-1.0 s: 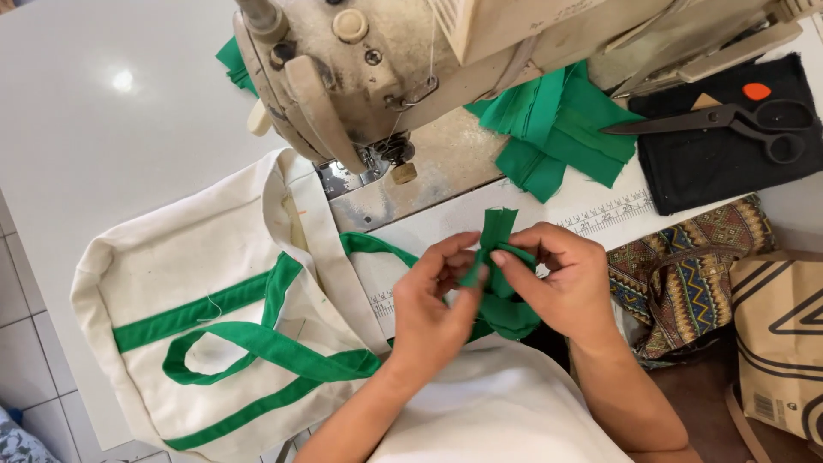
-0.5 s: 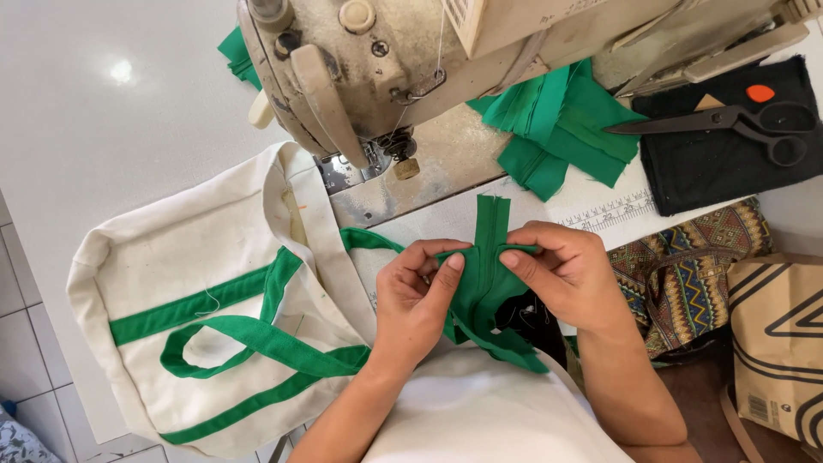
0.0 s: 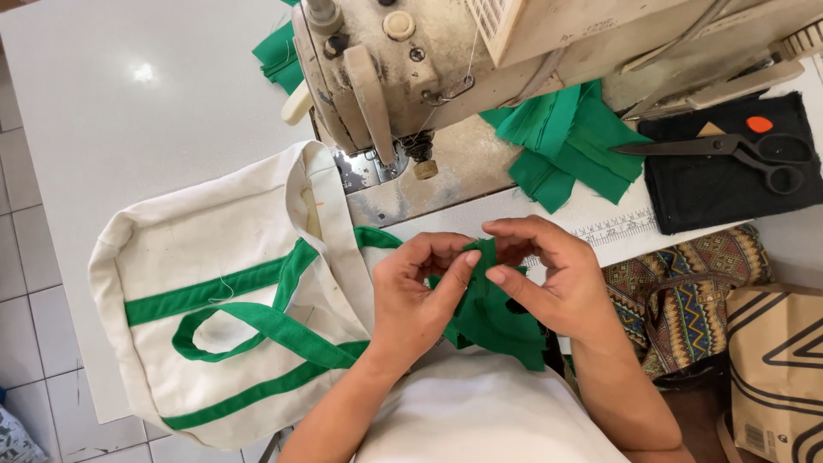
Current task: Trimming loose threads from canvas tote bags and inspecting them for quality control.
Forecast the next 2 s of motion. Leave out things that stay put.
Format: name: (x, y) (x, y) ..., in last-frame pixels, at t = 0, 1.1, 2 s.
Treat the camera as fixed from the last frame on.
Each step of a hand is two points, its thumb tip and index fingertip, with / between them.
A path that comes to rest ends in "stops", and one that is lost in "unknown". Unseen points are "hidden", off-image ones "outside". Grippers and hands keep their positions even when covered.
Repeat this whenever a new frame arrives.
green fabric zipper panel: hidden (468, 128) (421, 286)
left hand: (474, 253)/(470, 247) (524, 135)/(558, 85) (393, 265)/(384, 258)

